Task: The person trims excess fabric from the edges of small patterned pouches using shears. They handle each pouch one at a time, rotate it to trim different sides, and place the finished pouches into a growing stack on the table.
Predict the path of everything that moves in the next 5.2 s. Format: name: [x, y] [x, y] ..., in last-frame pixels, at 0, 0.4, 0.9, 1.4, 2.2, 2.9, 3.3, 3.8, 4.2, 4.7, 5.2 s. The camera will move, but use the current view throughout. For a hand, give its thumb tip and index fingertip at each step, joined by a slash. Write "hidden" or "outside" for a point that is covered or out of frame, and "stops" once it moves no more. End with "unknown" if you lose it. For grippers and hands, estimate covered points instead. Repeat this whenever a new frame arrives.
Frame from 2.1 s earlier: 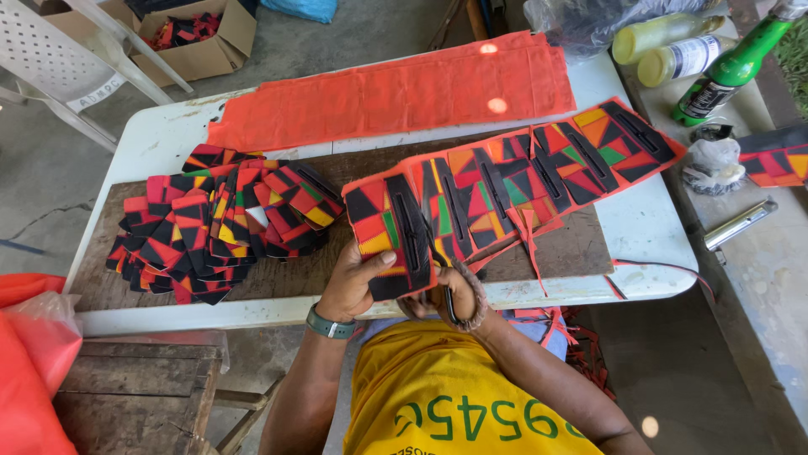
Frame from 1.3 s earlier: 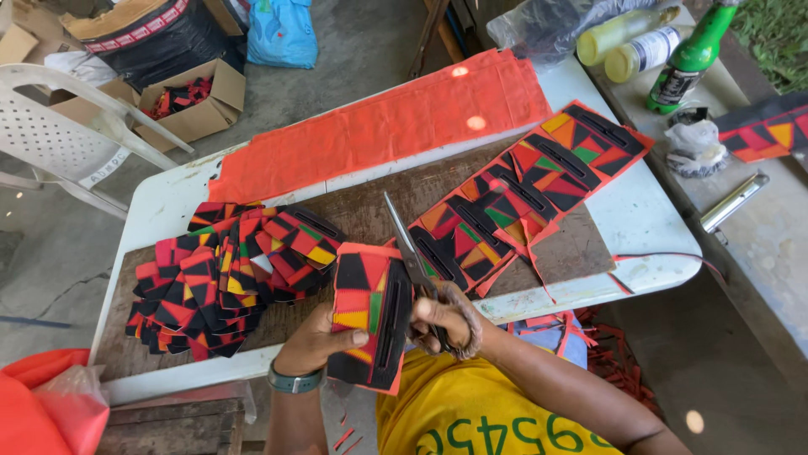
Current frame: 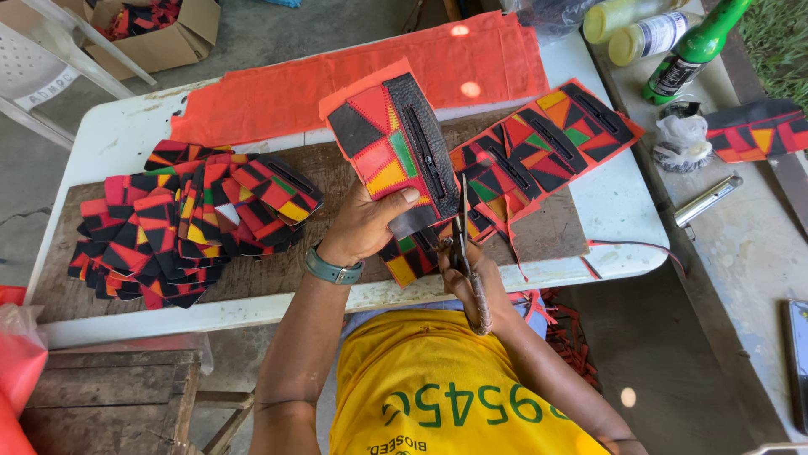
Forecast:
metal shears with wrapped handle: [462, 248] [466, 247] [469, 243] [469, 246] [475, 238] [480, 244] [478, 242] [484, 235] [486, 241] stops
patchwork zipper pouch: [394, 152] [399, 155] [412, 177] [410, 174] [424, 164] [430, 176] [431, 181] [439, 193] [439, 197] [440, 218] [443, 234]
left hand: [415, 194]/[412, 154] [409, 190]/[413, 162] [414, 201]/[417, 187] [417, 197]/[422, 185] [431, 176]/[432, 152] [430, 185]/[433, 160] [438, 183]/[442, 167] [442, 193]/[446, 180] [442, 191]/[445, 181] [443, 210]/[448, 193] [445, 225]/[452, 208]
right hand: [449, 273]/[440, 253] [446, 270]/[440, 270] [451, 271]/[447, 261] [454, 269]/[447, 271] [450, 258]/[444, 254] [455, 257]/[450, 261] [449, 258]/[450, 264] [456, 254]/[456, 246] [465, 258]/[457, 250] [462, 252]/[454, 242] [464, 254]/[452, 238]

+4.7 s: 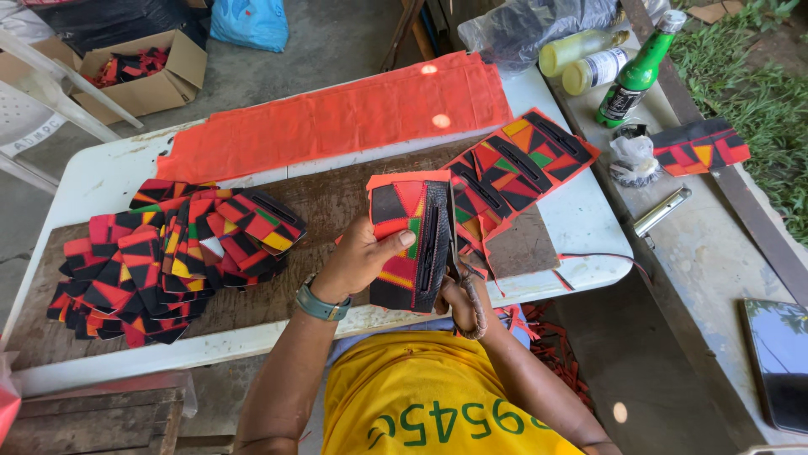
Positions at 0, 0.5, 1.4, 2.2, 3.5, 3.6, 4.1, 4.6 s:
metal shears with wrapped handle: [456, 263] [456, 264] [491, 219] [448, 249] [462, 248] [462, 246] [475, 257] [433, 267]
patchwork zipper pouch: [409, 243] [413, 257] [371, 197] [380, 188] [396, 213] [394, 210] [366, 176] [370, 184]
left hand: [411, 235]/[415, 219] [414, 249]/[420, 233] [411, 215]/[409, 201] [426, 198]/[422, 192] [430, 229]/[428, 221] [430, 225]/[427, 218] [379, 213]/[383, 198] [377, 223]/[386, 203]
right hand: [436, 275]/[428, 265] [437, 276]/[425, 262] [454, 239]/[445, 245] [429, 264]/[428, 262] [446, 259]/[436, 267] [447, 258]/[437, 265] [460, 292]/[443, 287] [419, 292]/[409, 271]

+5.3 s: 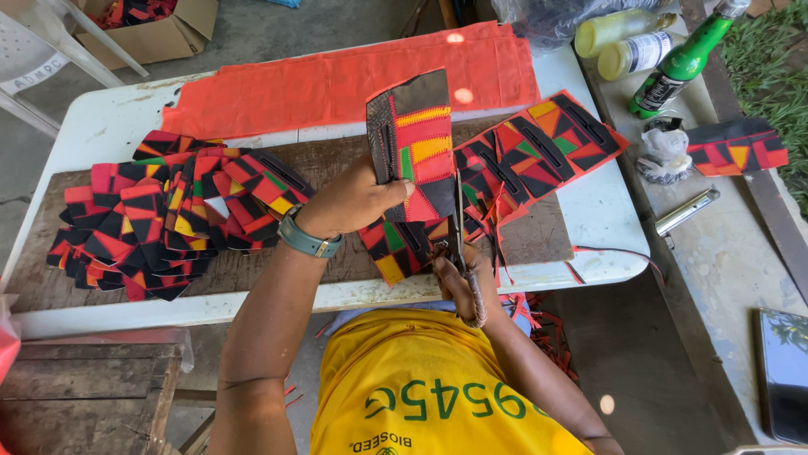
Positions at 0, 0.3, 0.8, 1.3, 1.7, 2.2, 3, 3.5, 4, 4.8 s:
metal shears with wrapped handle: [457, 245] [457, 247] [467, 246] [466, 243] [471, 240] [474, 242] [485, 237] [488, 237] [486, 239] [520, 181]
patchwork zipper pouch: [413, 148] [415, 156] [426, 174] [426, 178] [432, 187] [434, 191] [453, 225] [452, 235] [448, 236] [416, 183]
left hand: [408, 186]/[416, 170] [418, 173]/[425, 160] [426, 189]/[428, 185] [426, 192]/[429, 182] [431, 201]/[433, 195] [427, 176]/[430, 151] [444, 210]/[441, 161] [445, 213]/[442, 175] [445, 210]/[444, 173] [447, 195]/[447, 166]
right hand: [439, 260]/[435, 263] [437, 263]/[432, 264] [449, 265]/[446, 266] [447, 261]/[444, 261] [453, 256]/[447, 249] [447, 251]/[446, 261] [454, 250]/[443, 239] [443, 252]/[440, 225] [464, 259]/[452, 241] [469, 209]/[469, 207]

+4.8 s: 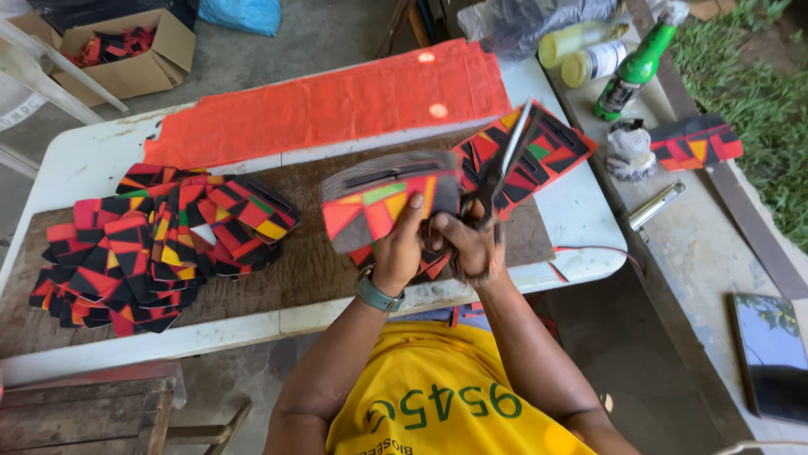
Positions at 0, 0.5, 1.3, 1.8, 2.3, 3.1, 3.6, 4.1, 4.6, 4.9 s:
metal shears with wrapped handle: [490, 192] [435, 242] [433, 242] [436, 240] [440, 244] [469, 229] [463, 232] [451, 220] [460, 249] [414, 299]
patchwork zipper pouch: [389, 200] [330, 194] [306, 195] [330, 221] [331, 229] [204, 235] [200, 241] [194, 252] stops
patchwork zipper pouch: [376, 268] [376, 268] [376, 268] [376, 268] [376, 268] [376, 268] [376, 268] [366, 261] [387, 253] [331, 212]
strip of joined patchwork pouches: [480, 183] [480, 183] [480, 183] [480, 183] [480, 183] [480, 183] [480, 183] [472, 194] [494, 204] [441, 177]
left hand: [420, 210]/[418, 181] [403, 193]/[406, 176] [397, 195]/[399, 185] [407, 221]/[412, 215] [409, 230]/[408, 217] [277, 266]/[218, 217] [294, 271]/[276, 229] [357, 250]/[336, 234] [394, 253]/[400, 237] [338, 216]/[341, 194]
right hand: [443, 221]/[443, 219] [417, 271]/[412, 259] [411, 255]/[409, 261] [417, 257]/[413, 251] [420, 258]/[414, 263] [447, 245]/[440, 249] [441, 249]/[446, 268] [431, 227]/[427, 242] [423, 269]/[425, 280] [417, 328]/[409, 337]

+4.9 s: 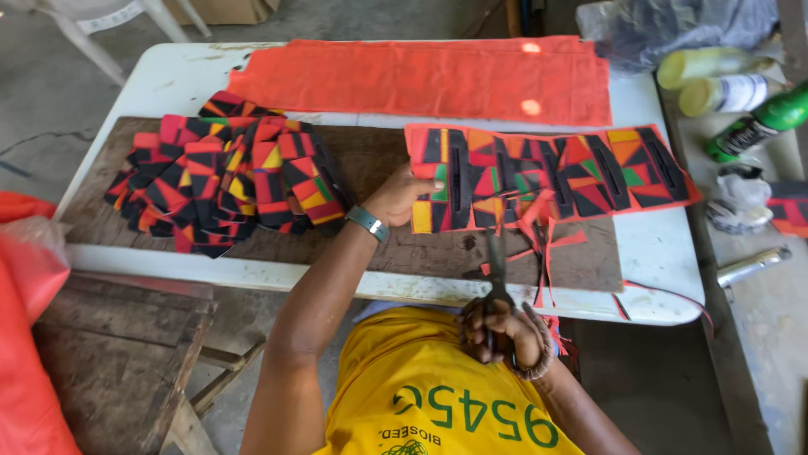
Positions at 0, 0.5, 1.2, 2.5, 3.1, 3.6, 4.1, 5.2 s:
metal shears with wrapped handle: [497, 288] [503, 276] [485, 271] [526, 249] [497, 255] [504, 252] stops
patchwork zipper pouch: [442, 178] [464, 195] [468, 216] [446, 178] [459, 152] [468, 156] [471, 152] [483, 180]
strip of joined patchwork pouches: [549, 176] [566, 195] [572, 204] [600, 209] stops
left hand: [441, 184]/[450, 164] [459, 202]/[467, 180] [460, 226]/[468, 201] [447, 201]/[447, 167] [462, 172]/[459, 151] [469, 179]/[467, 161] [470, 177]/[471, 158] [474, 189]/[477, 177]
right hand: [492, 317]/[481, 323] [495, 308]/[477, 306] [485, 293]/[468, 294] [478, 277]/[479, 276] [479, 285]/[477, 268] [484, 276]/[482, 274] stops

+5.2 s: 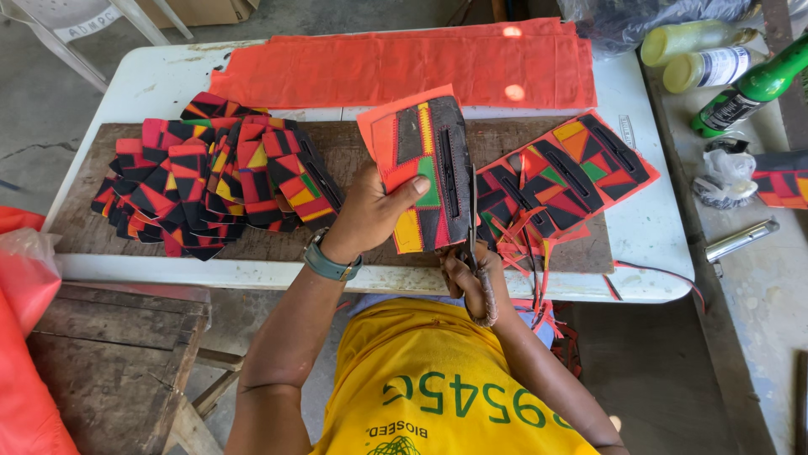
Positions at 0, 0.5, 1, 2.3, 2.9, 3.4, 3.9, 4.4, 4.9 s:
metal shears with wrapped handle: [472, 240] [474, 244] [476, 244] [481, 244] [483, 234] [503, 221] [515, 197] [455, 238] [452, 236]
patchwork zipper pouch: [420, 172] [425, 191] [431, 212] [439, 218] [439, 230] [422, 247] [421, 195] [379, 173] [377, 174]
left hand: [424, 181]/[426, 168] [430, 197]/[433, 183] [435, 218]/[438, 204] [441, 222]/[448, 200] [439, 233]/[449, 215] [428, 256]/[445, 234] [445, 214]/[449, 202] [415, 188]/[419, 170] [414, 187]/[416, 170]
right hand: [448, 259]/[445, 262] [453, 261]/[455, 272] [453, 253]/[445, 241] [462, 253]/[452, 229] [456, 248]/[449, 242] [485, 244]/[466, 245] [471, 217]/[469, 208] [439, 266]/[432, 249] [435, 258]/[430, 247]

